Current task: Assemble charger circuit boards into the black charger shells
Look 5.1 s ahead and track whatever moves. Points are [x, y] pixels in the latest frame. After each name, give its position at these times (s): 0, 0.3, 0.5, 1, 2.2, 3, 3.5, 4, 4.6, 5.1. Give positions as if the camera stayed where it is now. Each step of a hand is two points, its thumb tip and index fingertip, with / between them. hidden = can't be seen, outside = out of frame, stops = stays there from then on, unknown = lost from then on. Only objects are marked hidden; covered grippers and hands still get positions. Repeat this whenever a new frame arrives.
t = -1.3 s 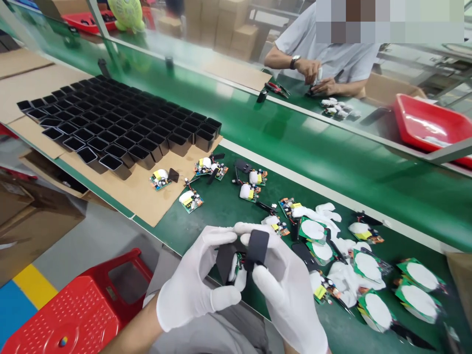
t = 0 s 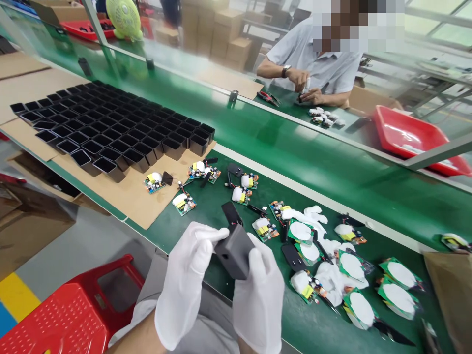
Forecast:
black charger shell: [236, 252] [236, 248] [236, 246] [225, 241] [225, 253] [219, 257] [223, 249] [222, 242] [224, 247] [253, 243]
left hand: [216, 239]/[227, 234] [222, 236]/[230, 224] [220, 235]/[229, 223] [209, 252]/[214, 229] [225, 247]/[225, 235] [226, 257]/[229, 246] [215, 262]/[219, 224] [212, 248]/[219, 226] [209, 246]/[228, 234] [202, 233]/[209, 213]

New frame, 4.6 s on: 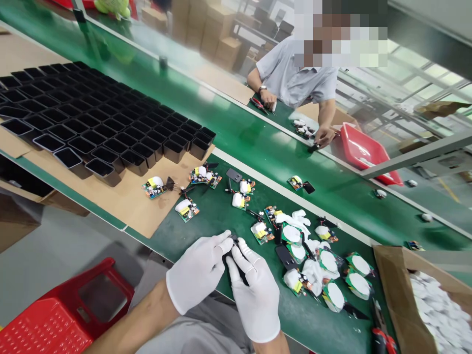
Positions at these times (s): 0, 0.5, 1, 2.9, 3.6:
black charger shell: [230, 252] [259, 249] [269, 240] [293, 155] [293, 155]
charger circuit board with black plug cap: [296, 183] [296, 183] [296, 183] [254, 143] [321, 311]
left hand: [215, 252]/[233, 239] [211, 241]/[218, 221] [211, 239]/[217, 221] unknown
right hand: [232, 256]/[230, 243] [252, 255]/[257, 247] [257, 249]/[257, 234] [246, 162]/[242, 143] [254, 281]/[250, 281]

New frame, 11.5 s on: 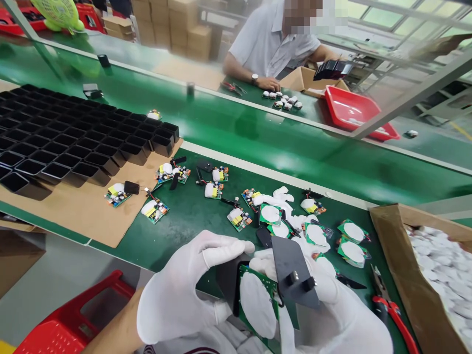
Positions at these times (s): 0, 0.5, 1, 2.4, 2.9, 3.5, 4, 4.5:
black charger shell: [232, 282] [230, 280] [230, 278] [220, 273] [184, 267] [169, 274] stops
charger circuit board with black plug cap: [260, 303] [254, 296] [247, 288] [229, 277] [193, 281] [164, 277] [156, 276] [162, 273]
left hand: [222, 292]/[250, 248] [225, 290]/[247, 245] [224, 285]/[248, 243] [228, 290]/[229, 242] [185, 281]/[188, 236] [180, 296]/[173, 240] [185, 301]/[173, 240] [185, 292]/[174, 237]
right hand: [262, 326]/[268, 270] [241, 330]/[263, 272] [230, 317]/[252, 266] [212, 290]/[223, 249] [185, 310]/[197, 259] [165, 320]/[167, 253] [159, 312]/[161, 253] [166, 309]/[168, 247]

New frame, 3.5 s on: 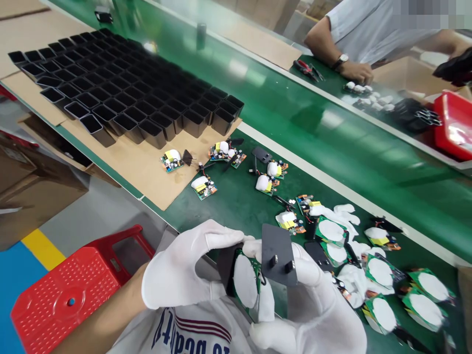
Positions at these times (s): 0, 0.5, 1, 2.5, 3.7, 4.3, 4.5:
black charger shell: [229, 268] [229, 269] [231, 266] [227, 268] [169, 210] [155, 185] [155, 184]
charger circuit board with black plug cap: [247, 281] [244, 279] [249, 277] [240, 272] [173, 207] [159, 181] [158, 181]
left hand: [231, 291]/[248, 237] [235, 299]/[247, 238] [235, 289]/[249, 235] [238, 294]/[245, 238] [173, 219]/[162, 190] [168, 192]/[146, 173] [167, 190]/[146, 175]
right hand: [245, 329]/[256, 256] [242, 319]/[261, 258] [250, 319]/[265, 253] [240, 296]/[249, 249] [172, 223]/[166, 200] [159, 190]/[157, 168] [158, 188]/[154, 174]

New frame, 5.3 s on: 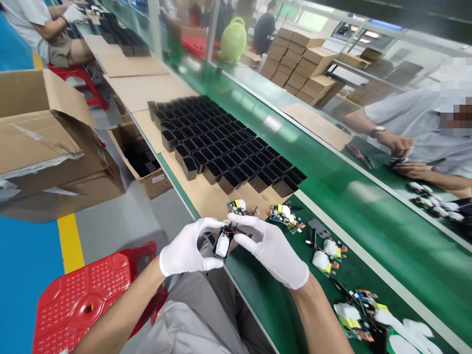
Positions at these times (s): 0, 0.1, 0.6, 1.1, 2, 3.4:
left hand: [220, 261]/[224, 228] [222, 257]/[224, 227] [224, 252]/[223, 226] [226, 237]/[224, 228] stops
right hand: [233, 233]/[227, 217] [235, 231]/[232, 217] [236, 229]/[230, 210] [231, 236]/[228, 235] [231, 240]/[231, 228] [227, 237]/[227, 226]

